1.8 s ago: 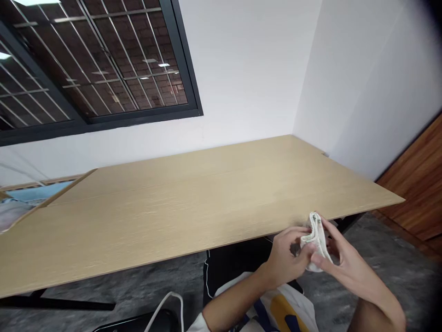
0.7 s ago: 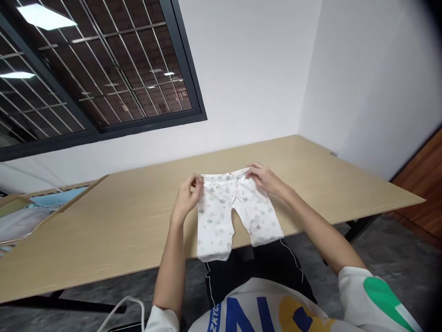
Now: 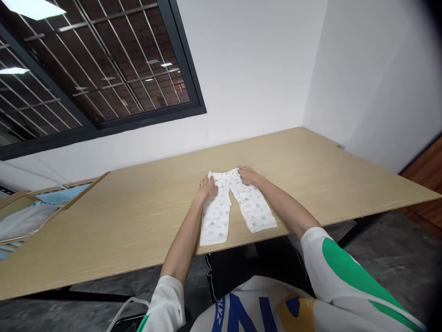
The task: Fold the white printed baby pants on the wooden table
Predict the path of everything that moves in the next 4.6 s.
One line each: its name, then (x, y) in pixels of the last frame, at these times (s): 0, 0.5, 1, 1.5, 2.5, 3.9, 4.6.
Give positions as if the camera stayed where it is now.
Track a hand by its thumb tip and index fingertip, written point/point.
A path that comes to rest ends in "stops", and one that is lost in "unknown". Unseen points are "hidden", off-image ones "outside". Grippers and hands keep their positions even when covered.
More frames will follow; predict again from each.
white printed baby pants: (232, 191) (231, 192) (231, 192) (219, 208) (215, 205) (218, 208) (220, 213)
left hand: (219, 185)/(215, 178) (285, 230)/(274, 225) (269, 223)/(268, 228) (215, 235)/(218, 247) (225, 244)/(224, 233) (230, 249)/(226, 237) (217, 257)/(226, 246)
right hand: (242, 176)/(237, 173) (246, 172)/(242, 168) (240, 169)/(241, 164) (216, 172)/(216, 167) (202, 216)/(198, 214) (210, 188)/(207, 181) (231, 256)/(228, 250)

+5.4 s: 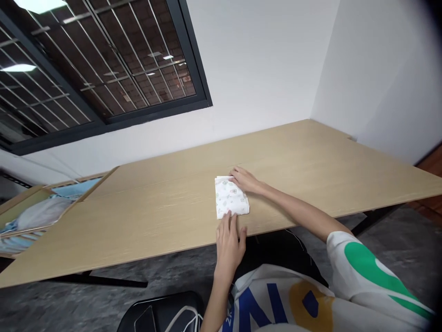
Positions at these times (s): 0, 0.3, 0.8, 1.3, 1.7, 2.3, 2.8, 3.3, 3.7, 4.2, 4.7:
white printed baby pants: (231, 197) (231, 198) (232, 196) (233, 197) (232, 200) (236, 211) (239, 209) (237, 205) (237, 206) (239, 205) (235, 197)
left hand: (242, 229)/(237, 214) (242, 225)/(236, 212) (245, 225)/(236, 217) (245, 225)/(237, 211) (245, 225)/(237, 211) (247, 248)/(237, 230) (230, 222)/(228, 224) (227, 212)/(221, 204) (227, 215)/(231, 201) (233, 213)/(233, 204) (227, 206)/(229, 200)
right hand: (230, 178)/(230, 179) (231, 181)/(230, 179) (221, 222)/(212, 216) (224, 201)/(217, 193) (226, 193)/(219, 184) (255, 239)/(242, 223) (250, 207)/(249, 211) (245, 195)/(246, 191) (242, 213)/(236, 198) (249, 217)/(239, 196) (243, 193)/(242, 188)

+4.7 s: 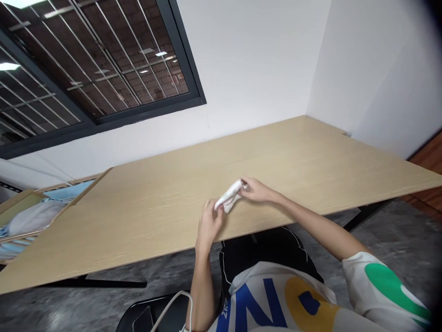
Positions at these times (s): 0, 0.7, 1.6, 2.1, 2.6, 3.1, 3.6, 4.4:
white printed baby pants: (230, 196) (230, 194) (231, 193) (285, 213) (361, 240) (329, 224) (287, 222) (236, 187)
left hand: (222, 205)/(224, 199) (244, 210)/(236, 202) (235, 207)/(230, 199) (285, 231)/(281, 217) (364, 255)/(360, 237) (326, 222)/(326, 218) (242, 192)/(240, 190) (221, 178)/(216, 170)
right hand: (238, 191)/(237, 187) (223, 194)/(217, 186) (234, 188)/(232, 180) (286, 203)/(286, 202) unknown

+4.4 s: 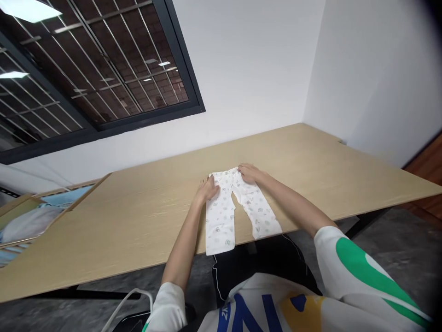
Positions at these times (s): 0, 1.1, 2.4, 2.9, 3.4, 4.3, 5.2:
white printed baby pants: (233, 195) (232, 188) (220, 208) (217, 203) (218, 205) (223, 206) (222, 207)
left hand: (218, 186)/(214, 177) (278, 223)/(273, 222) (208, 239)/(208, 254) (230, 245)/(227, 234) (232, 247)/(229, 240) (236, 244)/(233, 233) (218, 254)/(233, 239)
right hand: (243, 173)/(239, 174) (243, 168)/(242, 168) (210, 173)/(209, 170) (194, 210)/(190, 205) (211, 237)/(201, 230) (213, 190)/(210, 182) (236, 255)/(237, 242)

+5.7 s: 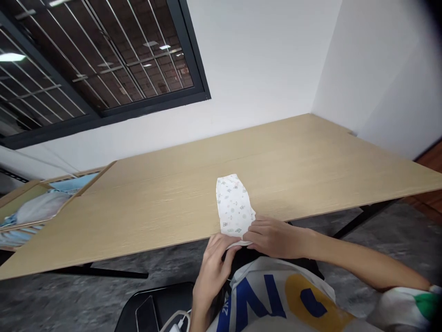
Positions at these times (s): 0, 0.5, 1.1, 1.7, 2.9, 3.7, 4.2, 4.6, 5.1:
white printed baby pants: (234, 208) (231, 197) (231, 200) (231, 192) (231, 199) (240, 216) (236, 201) stops
left hand: (233, 246)/(240, 241) (239, 225)/(236, 213) (244, 225)/(239, 211) (244, 225)/(238, 218) (244, 225)/(232, 211) (239, 247)/(236, 225) unknown
right hand: (248, 245)/(248, 244) (230, 180)/(228, 178) (222, 191)/(219, 185) (219, 216)/(211, 209) (224, 190)/(219, 180) (264, 227)/(248, 222) (250, 196)/(250, 197) (247, 195)/(243, 185) (244, 211)/(239, 192)

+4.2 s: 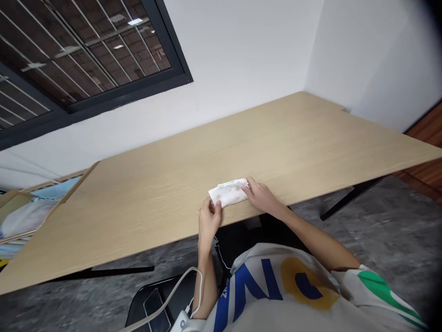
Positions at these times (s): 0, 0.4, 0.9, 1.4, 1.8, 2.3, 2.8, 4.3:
white printed baby pants: (229, 193) (231, 190) (230, 191) (229, 185) (225, 181) (224, 183) (225, 185) (352, 231)
right hand: (243, 187)/(244, 188) (240, 186)/(236, 175) (238, 202)/(232, 183) (241, 185)/(232, 182) (223, 169)/(222, 156) (217, 189)/(209, 182) (222, 184)/(215, 175) (357, 219)/(355, 212)

